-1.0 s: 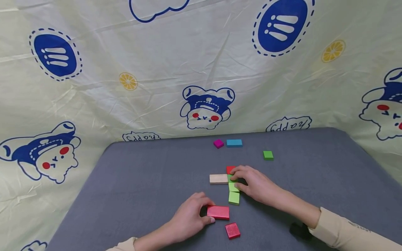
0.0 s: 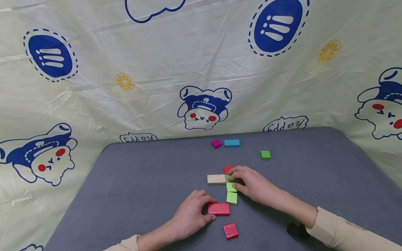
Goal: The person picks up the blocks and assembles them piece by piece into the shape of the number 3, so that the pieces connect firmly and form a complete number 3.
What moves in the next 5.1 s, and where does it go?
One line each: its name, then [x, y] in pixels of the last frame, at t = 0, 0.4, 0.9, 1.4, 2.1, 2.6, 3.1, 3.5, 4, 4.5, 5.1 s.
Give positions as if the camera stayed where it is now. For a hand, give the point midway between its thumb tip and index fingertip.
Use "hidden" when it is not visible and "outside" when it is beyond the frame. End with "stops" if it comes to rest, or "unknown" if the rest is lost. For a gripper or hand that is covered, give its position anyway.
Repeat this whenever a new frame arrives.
red square block: [231, 231] [231, 231] [231, 231] [231, 231] [231, 231] [233, 237] [227, 235] [212, 215] [198, 200] [200, 202] [203, 203]
left hand: [224, 209] [225, 209] [226, 209] [233, 217] [239, 234] [240, 238] [236, 235] [223, 214] [209, 200] [210, 202] [212, 203]

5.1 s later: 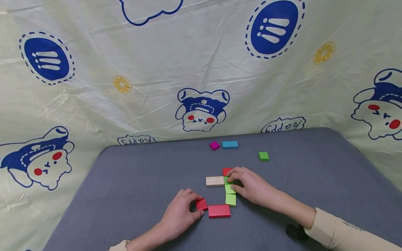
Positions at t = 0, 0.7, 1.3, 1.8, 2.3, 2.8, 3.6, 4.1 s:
left hand: [211, 205] [212, 202] [209, 185] [216, 178] stops
right hand: [235, 185] [235, 185] [236, 185] [235, 185] [236, 185] [234, 183] [254, 163] [263, 159]

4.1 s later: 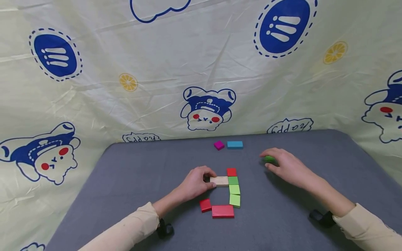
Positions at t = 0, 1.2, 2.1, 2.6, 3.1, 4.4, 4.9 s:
green square block: [269, 160] [266, 158] [243, 163] [237, 164] [233, 161] [229, 164] [229, 165]
right hand: [268, 160] [271, 158] [250, 162] [243, 163] [240, 162] [236, 161] [235, 162]

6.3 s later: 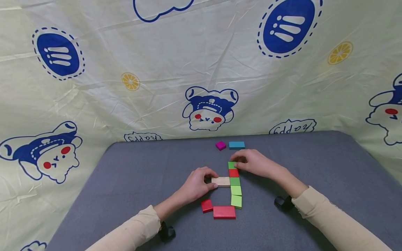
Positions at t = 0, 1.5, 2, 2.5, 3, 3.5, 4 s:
right hand: [239, 162] [239, 162] [239, 162] [239, 160] [241, 176] [241, 184] [240, 184]

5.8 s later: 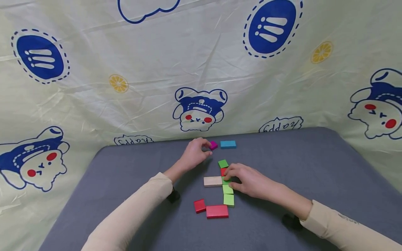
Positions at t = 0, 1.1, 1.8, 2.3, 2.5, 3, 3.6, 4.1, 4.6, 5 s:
blue rectangular block: [228, 144] [228, 144] [228, 144] [228, 144] [227, 143] [223, 144] [215, 149] [212, 157] stops
left hand: [219, 150] [227, 143] [229, 144] [229, 144] [228, 142] [225, 143] [216, 150] [213, 156] stops

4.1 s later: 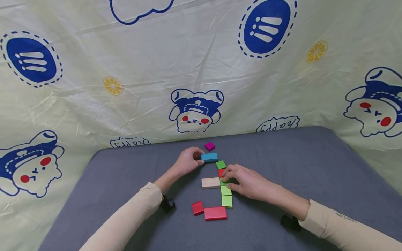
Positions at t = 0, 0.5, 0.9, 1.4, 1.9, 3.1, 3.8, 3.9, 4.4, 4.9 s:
magenta square block: [210, 146] [210, 146] [210, 146] [210, 146] [210, 146] [199, 149] [193, 158] [194, 160] stops
left hand: [211, 157] [211, 160] [211, 159] [210, 149] [215, 145] [206, 148] [201, 157] [201, 159] [203, 161] [204, 161]

